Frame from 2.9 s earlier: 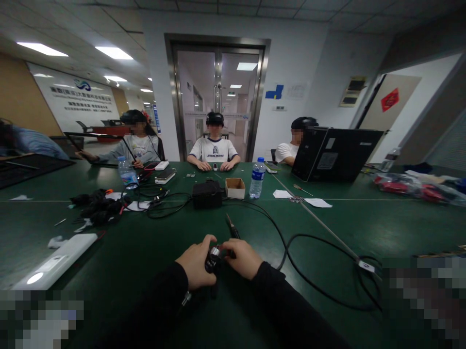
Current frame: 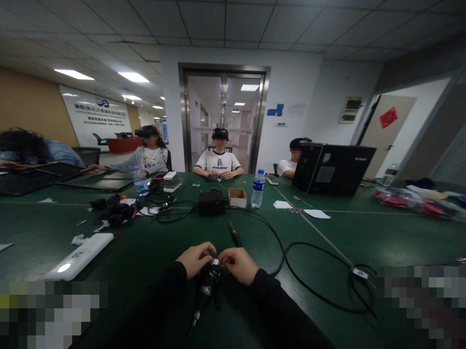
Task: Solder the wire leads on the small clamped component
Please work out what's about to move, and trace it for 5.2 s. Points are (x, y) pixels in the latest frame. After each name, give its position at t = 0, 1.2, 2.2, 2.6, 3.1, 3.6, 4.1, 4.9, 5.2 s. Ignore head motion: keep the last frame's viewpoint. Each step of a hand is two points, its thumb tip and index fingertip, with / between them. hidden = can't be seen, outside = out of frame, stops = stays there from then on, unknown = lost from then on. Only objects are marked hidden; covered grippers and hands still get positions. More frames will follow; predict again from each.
black electric screwdriver with wire leads: (208, 286) (209, 265) (207, 264) (208, 267) (209, 262) (208, 268) (211, 286) stops
black corded soldering iron: (237, 239) (237, 239) (237, 239) (237, 239) (237, 239) (237, 239) (238, 242) (251, 233) (261, 241)
left hand: (211, 258)/(215, 256) (208, 262)/(213, 262) (211, 259)/(211, 262) (208, 262)/(210, 262) (210, 259)/(210, 262) (207, 261)/(210, 261) (205, 245)/(209, 243) (247, 216)/(242, 224) (258, 222)/(255, 233)
right hand: (228, 268)/(216, 265) (222, 266)/(220, 265) (223, 262)/(216, 263) (221, 261)/(216, 263) (220, 261)/(217, 264) (221, 262)/(214, 263) (236, 245)/(245, 242) (252, 242)/(251, 234) (251, 240)/(257, 225)

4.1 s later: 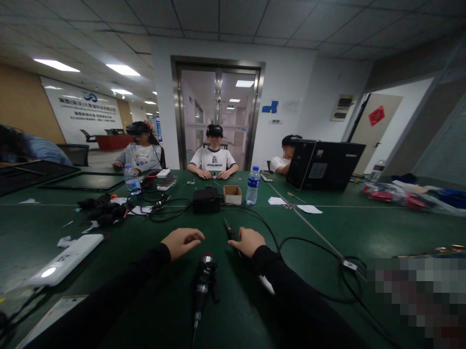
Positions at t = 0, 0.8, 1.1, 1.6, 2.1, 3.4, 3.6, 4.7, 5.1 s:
black electric screwdriver with wire leads: (203, 285) (203, 285) (203, 285) (209, 275) (210, 273) (120, 239) (115, 241) (213, 247) (225, 252)
black corded soldering iron: (234, 238) (246, 230) (256, 237) (259, 255) (256, 254) (256, 252) (259, 253) stops
left hand: (200, 243)/(203, 241) (242, 213)/(237, 221) (253, 219)/(250, 230) (221, 281)/(208, 250) (219, 306)/(212, 254) (124, 244)/(129, 227) (116, 245)/(122, 229) (216, 252)/(215, 232) (229, 261)/(228, 239)
right hand: (231, 241)/(240, 239) (247, 238)/(246, 230) (246, 237)/(252, 221) (255, 245)/(247, 241) (252, 247)/(245, 247) (255, 247)/(247, 247) (257, 248)/(249, 248) stops

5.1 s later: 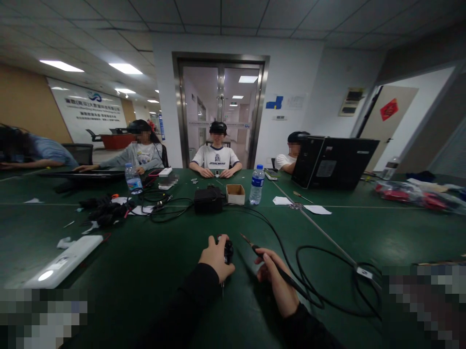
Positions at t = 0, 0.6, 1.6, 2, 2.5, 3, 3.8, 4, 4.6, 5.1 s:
black corded soldering iron: (268, 260) (263, 262) (251, 255) (249, 256) (249, 256) (247, 256) (248, 257) (249, 256) (250, 254) (252, 253)
right hand: (264, 254)/(256, 251) (253, 257)/(250, 250) (242, 250)/(237, 244) (240, 251)/(234, 244) (240, 250)/(234, 244) (238, 252)/(232, 245) (240, 252)/(234, 246) (240, 252)/(234, 246) (242, 250)/(238, 244) (244, 249)/(239, 244)

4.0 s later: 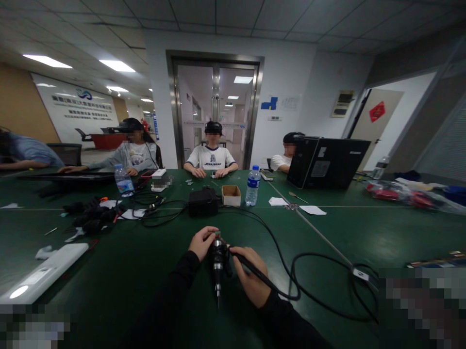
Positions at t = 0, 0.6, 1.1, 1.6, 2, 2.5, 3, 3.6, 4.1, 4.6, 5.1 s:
black electric screwdriver with wire leads: (218, 263) (218, 263) (217, 264) (217, 264) (218, 269) (216, 258) (133, 242) (99, 247) (164, 247) (221, 258) (217, 264)
black corded soldering iron: (245, 263) (247, 259) (249, 259) (249, 258) (252, 257) (258, 256) (257, 256) stops
left hand: (217, 234)/(218, 231) (215, 234)/(219, 233) (184, 220)/(186, 219) (205, 220)/(207, 222) (231, 243)/(219, 233) (215, 273)/(217, 242) (135, 249)/(140, 229) (101, 251)/(100, 234) (167, 255)/(165, 233) (223, 269)/(218, 242) (221, 231)/(220, 242)
right hand: (236, 258)/(230, 251) (238, 256)/(233, 250) (240, 255)/(235, 249) (241, 254)/(236, 248) (244, 252)/(239, 246) (248, 249)/(244, 244) (247, 249)/(243, 244) stops

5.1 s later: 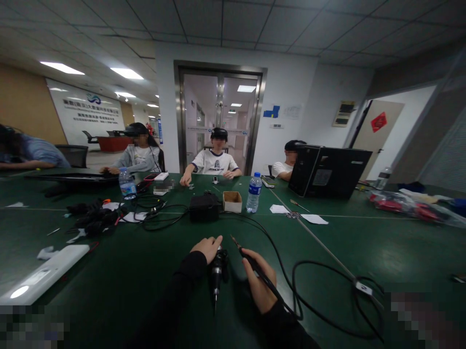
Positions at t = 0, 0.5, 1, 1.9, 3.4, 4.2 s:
black corded soldering iron: (254, 265) (252, 264) (246, 268) (245, 265) (245, 268) (252, 265)
left hand: (221, 236)/(220, 246) (218, 241)/(220, 236) stops
right hand: (245, 258)/(242, 249) (243, 260)/(238, 255) (236, 263)/(231, 256) (235, 261)/(230, 253) (236, 262)/(231, 255) (243, 257)/(237, 251)

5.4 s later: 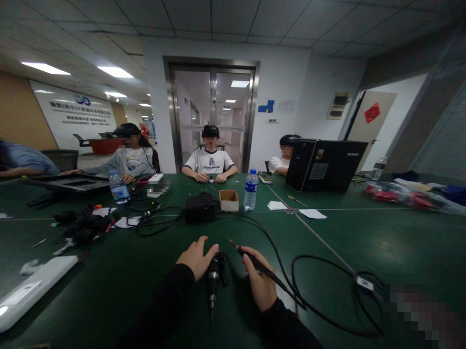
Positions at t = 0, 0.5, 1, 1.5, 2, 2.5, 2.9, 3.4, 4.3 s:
black electric screwdriver with wire leads: (213, 274) (220, 269) (220, 267) (150, 246) (94, 260) (106, 258) (116, 256) (198, 260) (223, 282)
black corded soldering iron: (256, 264) (257, 268) (257, 266) (256, 262) (256, 267) (257, 268) (259, 271) (256, 266) (254, 285)
left hand: (216, 245)/(209, 239) (226, 280)/(216, 247) (223, 282)/(218, 246) (155, 253)/(153, 233) (100, 261)/(94, 245) unknown
right hand: (246, 254)/(242, 249) (245, 258)/(241, 251) (245, 258)/(241, 252) (246, 256)/(243, 250) (245, 259)/(242, 251) (246, 259)/(241, 253) (246, 258)/(241, 252) (246, 259)/(241, 251) (242, 279)/(236, 268)

